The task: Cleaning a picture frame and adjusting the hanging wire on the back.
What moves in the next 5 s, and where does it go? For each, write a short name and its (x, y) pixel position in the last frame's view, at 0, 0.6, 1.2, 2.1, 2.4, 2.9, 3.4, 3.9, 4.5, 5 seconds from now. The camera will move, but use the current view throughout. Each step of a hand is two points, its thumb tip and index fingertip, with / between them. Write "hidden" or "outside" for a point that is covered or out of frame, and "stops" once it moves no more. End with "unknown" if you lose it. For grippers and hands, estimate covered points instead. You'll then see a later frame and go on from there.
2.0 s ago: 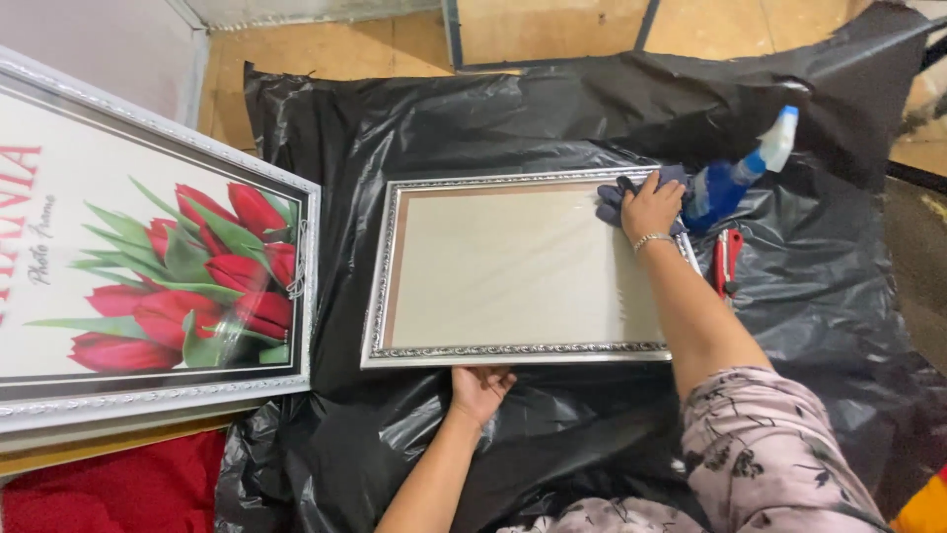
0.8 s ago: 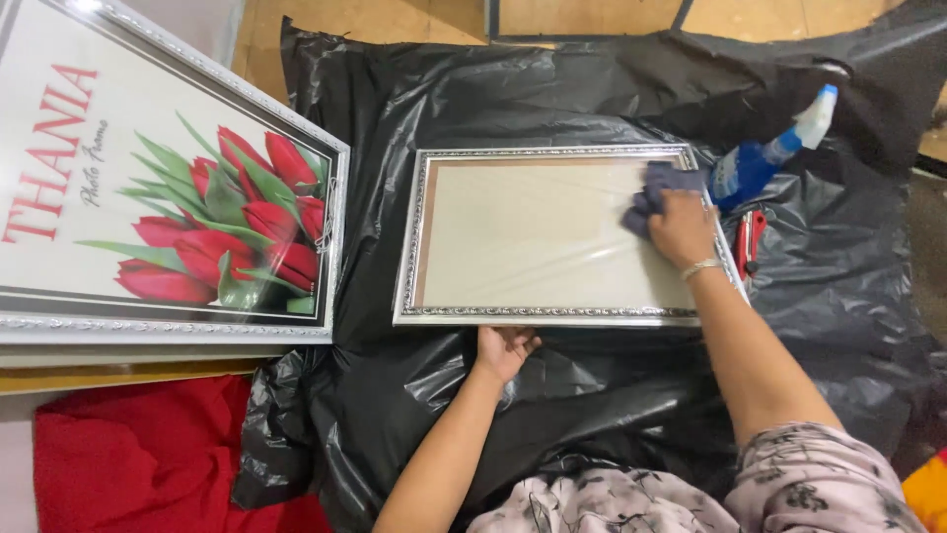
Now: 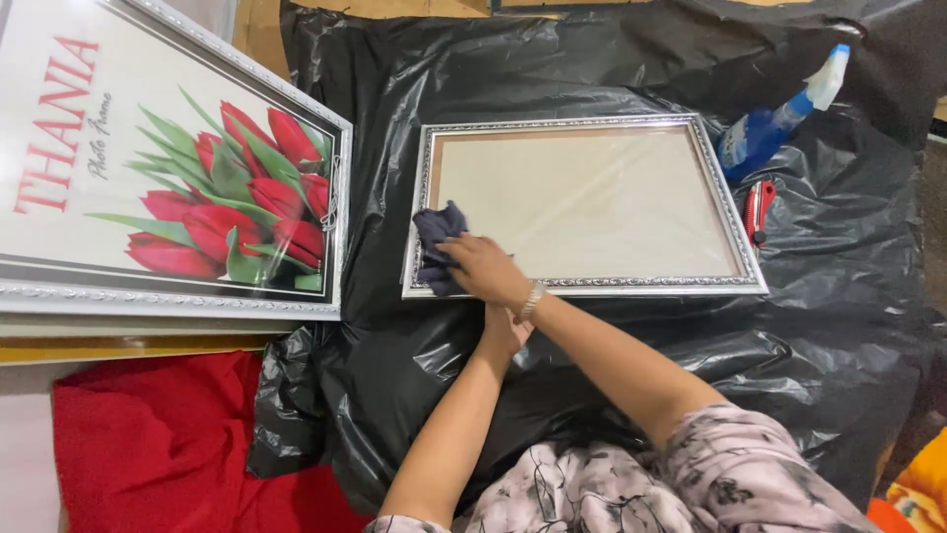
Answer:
dark blue cleaning cloth: (438, 241) (707, 228) (439, 238) (681, 187) (569, 210) (436, 225) (458, 140) (671, 131) (447, 188) (635, 191)
right hand: (454, 272)/(438, 245) (697, 255)/(705, 229) (439, 272)/(429, 242) (680, 205)/(687, 181) (569, 237)/(567, 207) (447, 256)/(432, 233) (469, 160)/(462, 143) (670, 152)/(673, 148) (435, 218)/(436, 193) (640, 217)/(634, 194)

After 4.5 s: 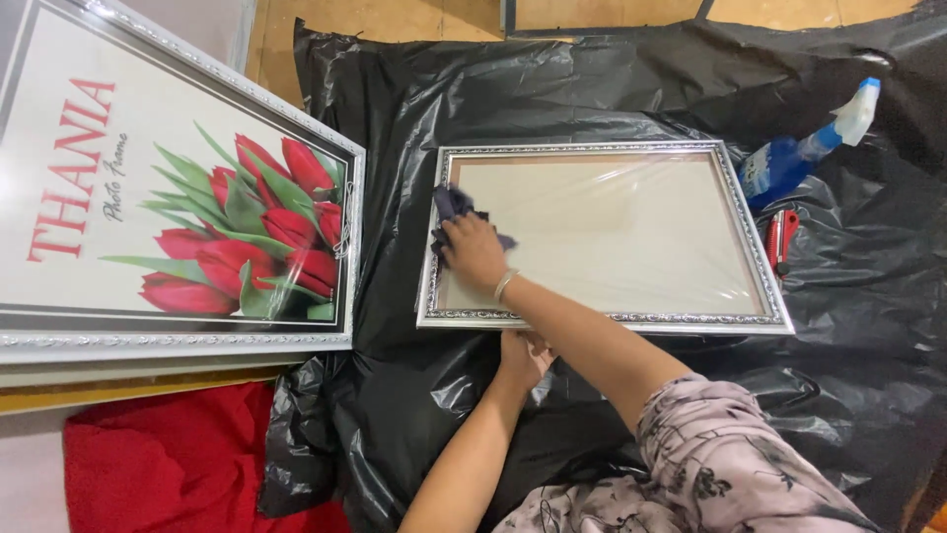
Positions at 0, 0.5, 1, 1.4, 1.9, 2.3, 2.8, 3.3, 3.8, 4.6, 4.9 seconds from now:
dark blue cleaning cloth: (456, 218) (649, 219) (533, 256) (466, 279) (725, 259) (594, 265) (437, 268) (457, 175) (617, 166) (684, 272) (660, 263)
right hand: (444, 248)/(444, 222) (653, 245)/(647, 222) (535, 284)/(529, 262) (485, 311)/(470, 290) (721, 285)/(721, 268) (595, 300)/(587, 270) (456, 294)/(439, 274) (445, 191)/(456, 172) (618, 176)/(616, 158) (676, 299)/(685, 279) (654, 284)/(658, 256)

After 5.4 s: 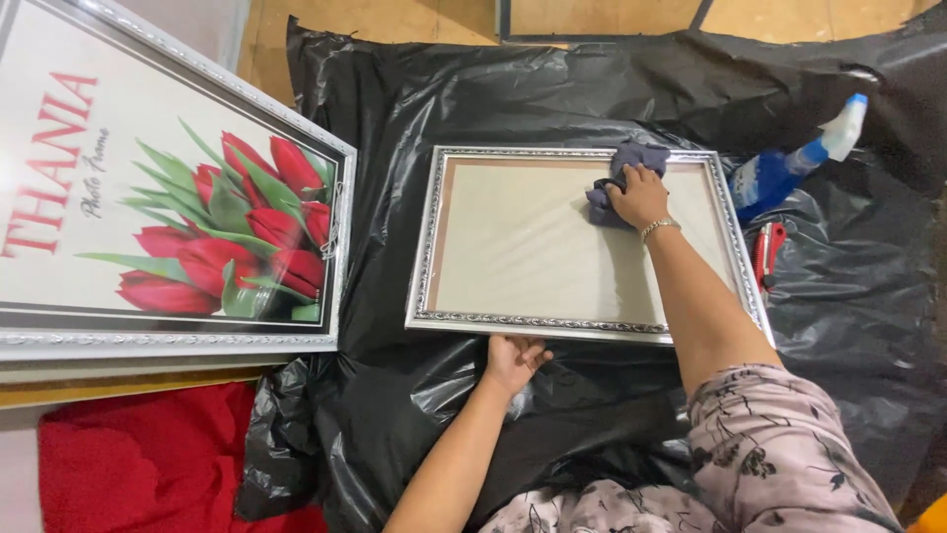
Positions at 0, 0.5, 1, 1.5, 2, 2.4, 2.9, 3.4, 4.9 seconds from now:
dark blue cleaning cloth: (627, 175) (578, 245) (543, 225) (546, 180) (470, 271) (542, 164) (443, 287) (463, 173) (482, 232)
right hand: (607, 187)/(626, 166) (579, 281)/(571, 252) (556, 239)/(545, 227) (535, 207)/(537, 186) (492, 289)/(472, 280) (535, 172)/(535, 159) (466, 314)/(443, 307) (469, 190)/(459, 179) (498, 262)/(482, 241)

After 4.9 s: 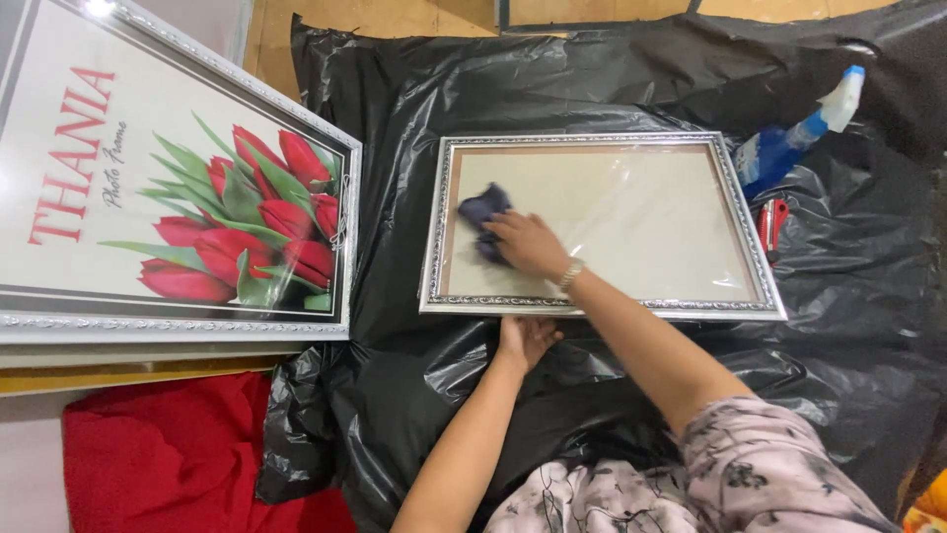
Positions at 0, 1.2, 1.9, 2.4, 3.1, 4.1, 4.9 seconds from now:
dark blue cleaning cloth: (485, 216) (450, 260) (675, 276) (727, 234) (699, 149) (479, 152) (484, 270)
right hand: (502, 244)/(486, 225) (458, 288)/(446, 272) (686, 316)/(674, 289) (722, 254)/(731, 230) (682, 163)/(699, 136) (473, 165)/(462, 134) (508, 291)/(479, 279)

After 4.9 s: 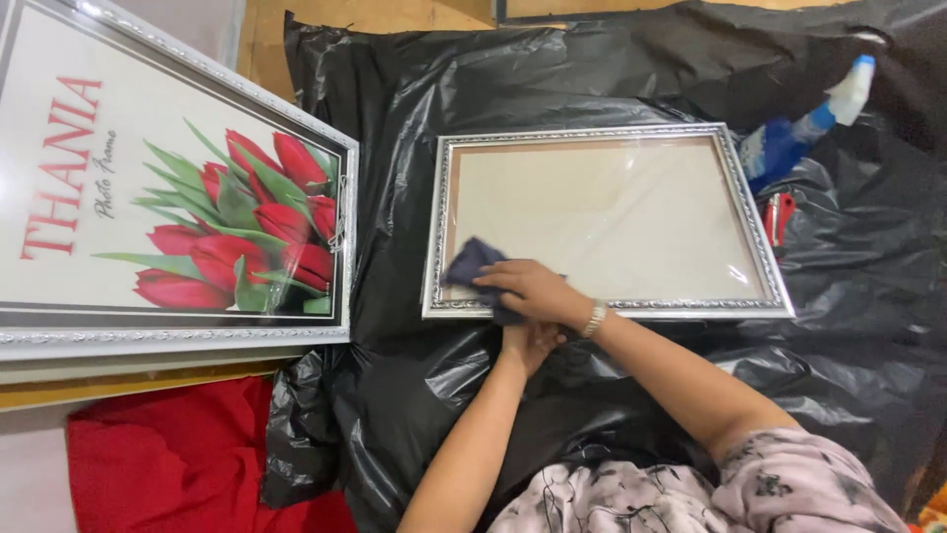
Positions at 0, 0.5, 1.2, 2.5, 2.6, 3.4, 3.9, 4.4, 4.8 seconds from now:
silver picture frame with blank insert: (595, 219) (588, 224) (592, 220) (592, 226) (592, 227) (588, 231) (582, 227) (580, 234) (579, 236)
dark blue cleaning cloth: (482, 274) (713, 232) (529, 214) (500, 157) (528, 153) (675, 224) (449, 279) (622, 268) (782, 287)
right hand: (507, 294)/(477, 283) (699, 252)/(701, 226) (549, 237)/(525, 215) (502, 176)/(491, 152) (533, 172)/(519, 148) (668, 249)/(670, 217) (451, 306)/(432, 283) (636, 297)/(629, 284) (809, 272)/(800, 257)

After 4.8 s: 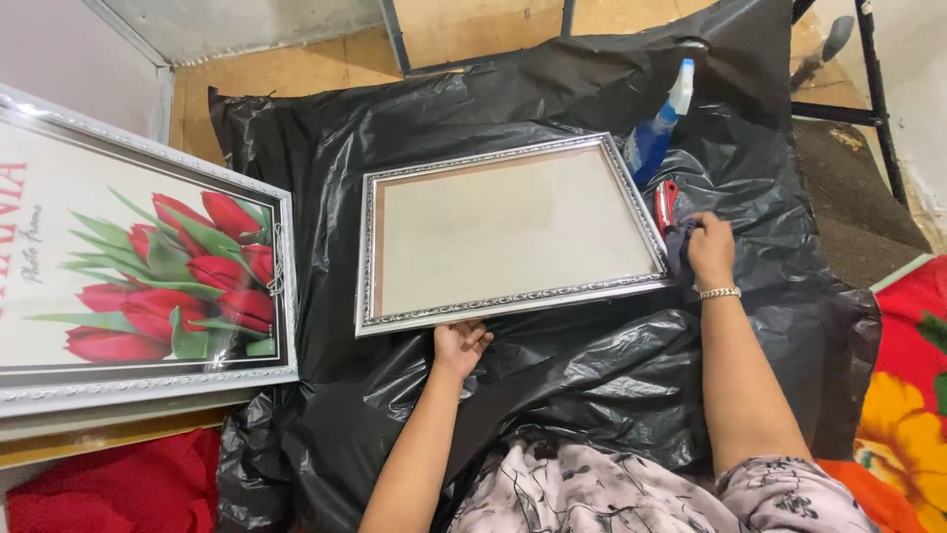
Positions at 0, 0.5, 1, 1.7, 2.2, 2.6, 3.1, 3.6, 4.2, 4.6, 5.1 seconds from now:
silver picture frame with blank insert: (499, 232) (503, 228) (509, 221) (502, 223) (503, 219) (504, 218) (504, 201) (510, 196) (508, 207) (484, 152) (499, 225)
dark blue cleaning cloth: (681, 249) hidden hidden hidden hidden hidden hidden (674, 206) (629, 239) (632, 218) (643, 266)
left hand: (451, 306)/(470, 306) (446, 300)/(464, 295) (442, 303)/(467, 301) (365, 327)/(349, 305) (359, 280)/(328, 249) (351, 248)/(355, 226) (350, 240)/(339, 219) (329, 242)/(316, 242) (364, 254)/(344, 246) (351, 226)/(321, 235) (374, 268)/(358, 275)
right hand: (698, 231)/(689, 220) (662, 253)/(669, 240) (662, 226)/(652, 198) (646, 235)/(649, 198) (650, 229)/(654, 190) (654, 229)/(656, 190) (670, 196)/(668, 167) (668, 169)/(699, 159) (627, 206)/(636, 193) (623, 172)/(638, 173) (625, 233)/(643, 238)

